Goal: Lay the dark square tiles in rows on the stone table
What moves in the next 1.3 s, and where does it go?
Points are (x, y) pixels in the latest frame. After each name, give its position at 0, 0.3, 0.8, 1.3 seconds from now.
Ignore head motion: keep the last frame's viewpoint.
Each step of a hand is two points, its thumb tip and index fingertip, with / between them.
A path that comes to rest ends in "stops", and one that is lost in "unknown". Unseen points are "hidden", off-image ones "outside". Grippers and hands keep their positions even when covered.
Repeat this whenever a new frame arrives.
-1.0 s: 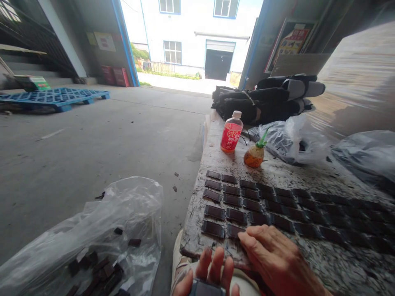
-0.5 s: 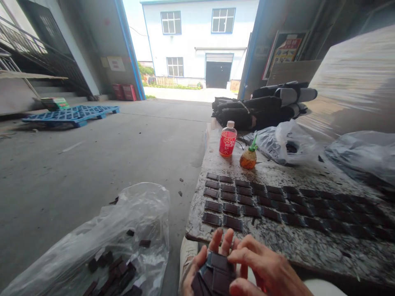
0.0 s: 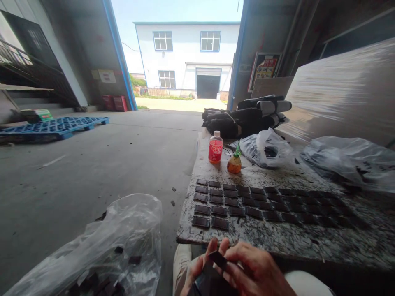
stack of dark square tiles: (206, 277) (211, 280) (212, 276) (217, 274)
dark square tile: (218, 260) (238, 223) stops
right hand: (231, 262)/(225, 263) (245, 225)/(243, 219) (243, 228)/(241, 220) (241, 257)/(238, 254)

